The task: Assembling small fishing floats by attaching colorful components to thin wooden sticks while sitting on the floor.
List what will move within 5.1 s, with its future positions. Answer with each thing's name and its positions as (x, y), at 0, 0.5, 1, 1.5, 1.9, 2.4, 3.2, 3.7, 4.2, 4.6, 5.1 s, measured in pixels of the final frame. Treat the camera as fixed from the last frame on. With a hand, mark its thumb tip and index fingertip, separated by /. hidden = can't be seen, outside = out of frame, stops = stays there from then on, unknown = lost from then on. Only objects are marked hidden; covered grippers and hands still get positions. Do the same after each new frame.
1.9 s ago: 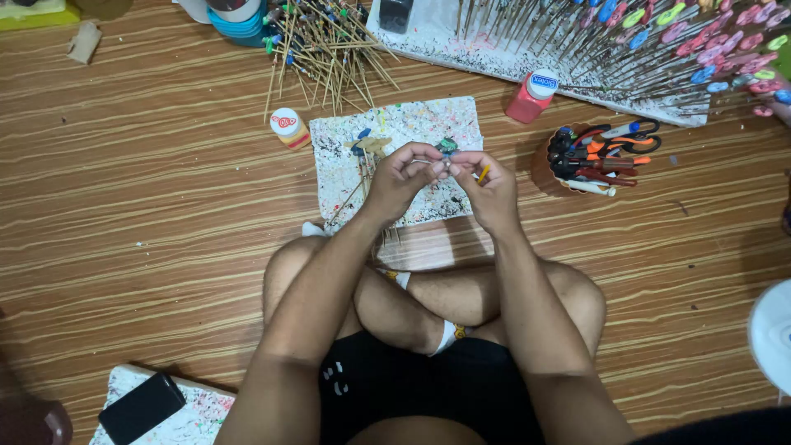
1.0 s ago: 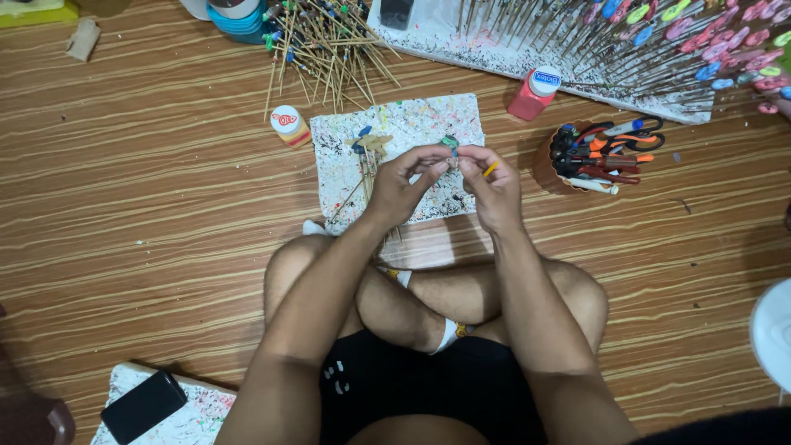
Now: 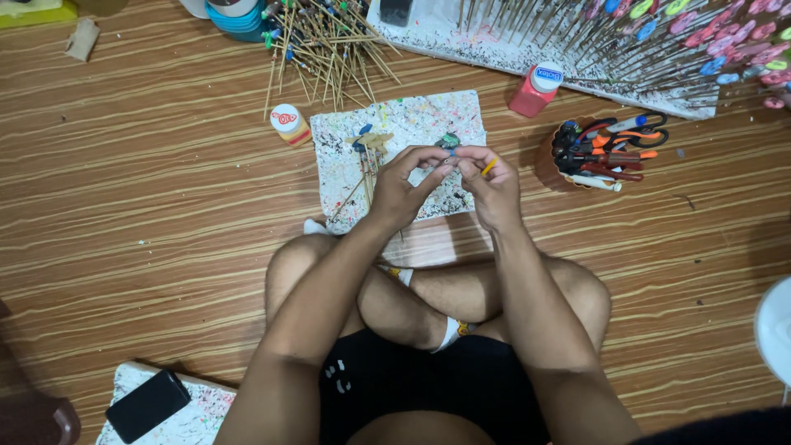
small yellow craft knife: (488, 167) (491, 167) (488, 168) (493, 168) (492, 168) (477, 165) (452, 158) (452, 163) (451, 165) (449, 163) (455, 156)
small gray float body: (451, 161) (458, 161) (453, 159) (455, 161) (449, 163) (451, 158) (440, 148) stops
left hand: (448, 170)/(446, 156) (453, 169)/(457, 160) (447, 171)/(446, 154) (451, 169)/(450, 161) (453, 174)/(448, 152) (446, 165)/(446, 158) (442, 160)/(438, 142) (442, 163)/(435, 149) stops

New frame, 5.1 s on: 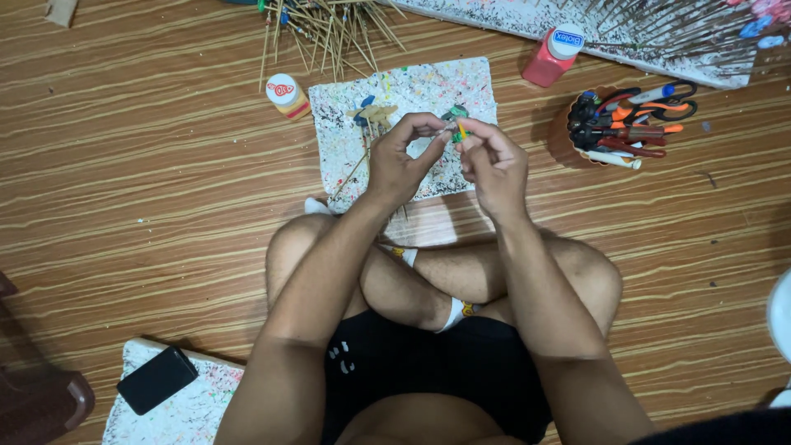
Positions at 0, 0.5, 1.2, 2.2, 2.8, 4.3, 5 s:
small yellow craft knife: (462, 130) (459, 138) (466, 138) (513, 132) (488, 153) (508, 142) (523, 116)
small gray float body: (449, 126) (445, 132) (454, 127) (467, 140) (458, 150) (472, 134) (482, 114)
left hand: (445, 137)/(441, 126) (450, 142)/(446, 132) (452, 141)/(446, 122) (456, 153)/(453, 136) (459, 161)/(457, 144) (463, 144)/(462, 125) (399, 72)/(396, 50)
right hand: (468, 143)/(464, 119) (464, 142)/(457, 122) (468, 146)/(473, 113) (495, 128)/(485, 132) (460, 149)/(463, 150) (473, 143)/(480, 123) (506, 116)/(502, 112)

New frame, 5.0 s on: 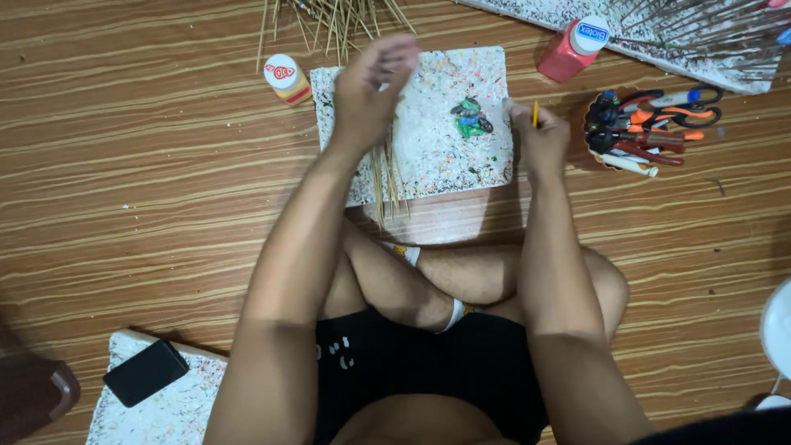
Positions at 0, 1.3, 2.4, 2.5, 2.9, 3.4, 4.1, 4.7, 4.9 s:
small yellow craft knife: (535, 115) hidden (495, 81) (494, 82) (489, 81) (481, 83) (488, 82) hidden hidden
left hand: (413, 67)/(410, 42) (366, 39)/(363, 28) (376, 2)/outside outside outside outside outside outside outside
right hand: (518, 114)/(513, 110) (512, 95)/(503, 85) (499, 89)/(494, 80) (499, 89)/(494, 81) (494, 91)/(489, 80) (487, 92)/(482, 84) stops

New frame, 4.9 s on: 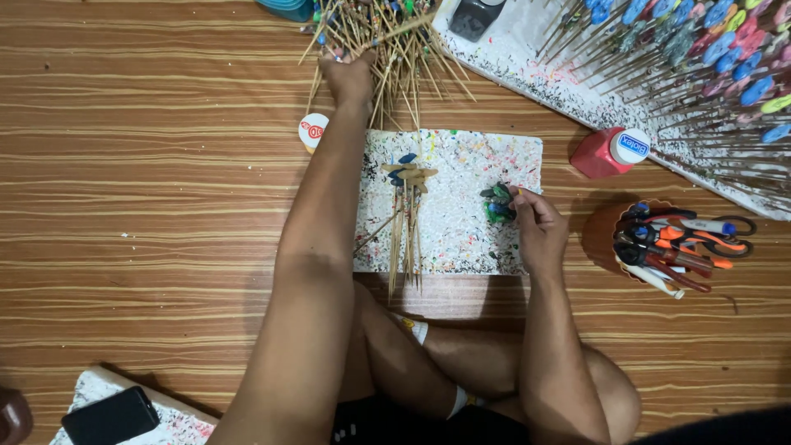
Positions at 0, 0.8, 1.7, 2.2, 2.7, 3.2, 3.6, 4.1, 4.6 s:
small yellow craft knife: hidden (514, 188) (450, 234) (452, 236) hidden hidden hidden (518, 207) hidden
bunch of wooden sticks with blue and green floats: (377, 41) (378, 40) (373, 53) (347, 44) (357, 94) (458, 205) (496, 233) (514, 239) (533, 261)
left hand: (367, 53)/(342, 54) (363, 38)/(369, 31) (370, 47)/(346, 55) (347, 38)/(349, 31) (360, 82)/(372, 73) (455, 194)/(461, 186) (481, 226)/(486, 216) (487, 228)/(485, 224) (496, 245)/(492, 246)
right hand: (519, 201)/(514, 190) (518, 197)/(513, 185) (445, 274)/(439, 218) (447, 271)/(439, 220) (445, 267)/(444, 227) (506, 202)/(493, 193) (504, 205)/(485, 206) (509, 204)/(503, 196) (550, 195)/(546, 189)

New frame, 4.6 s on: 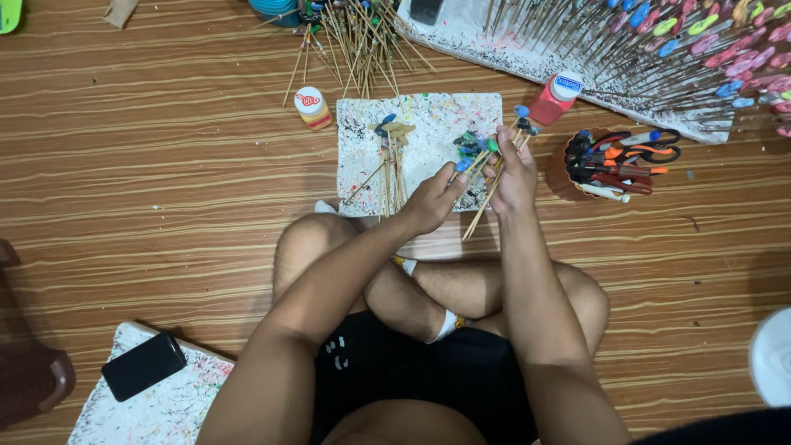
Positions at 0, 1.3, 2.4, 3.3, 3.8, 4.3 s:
small yellow craft knife: hidden (452, 160) (449, 162) (479, 153) hidden hidden
bunch of wooden sticks with blue and green floats: (489, 176) (438, 172) (432, 188) (437, 207) stops
left hand: (465, 180)/(463, 188) (430, 151)/(436, 147) (428, 159)/(435, 146) (379, 100)/(386, 96) (435, 144)/(448, 116) (444, 148)/(451, 129)
right hand: (508, 134)/(506, 131) (438, 165)/(444, 161) (446, 167)/(440, 156) (471, 161)/(472, 145) (459, 167)/(459, 149) (494, 157)/(491, 137)

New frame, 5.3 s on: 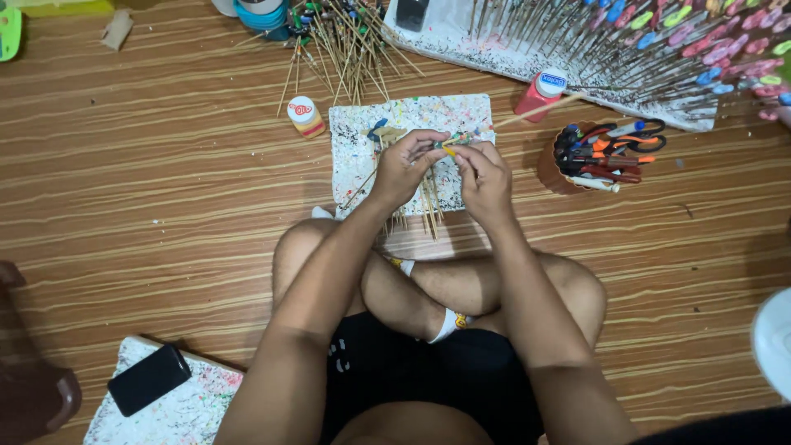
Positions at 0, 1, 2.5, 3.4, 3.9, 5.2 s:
wooden stick with dark float: (514, 117) (503, 94) (508, 105) (522, 173) hidden (511, 195)
right hand: (461, 155)/(448, 149) (459, 155)/(457, 143) (463, 151)/(456, 147) (458, 167)/(454, 167) (460, 154)/(455, 153) (454, 170)/(454, 174)

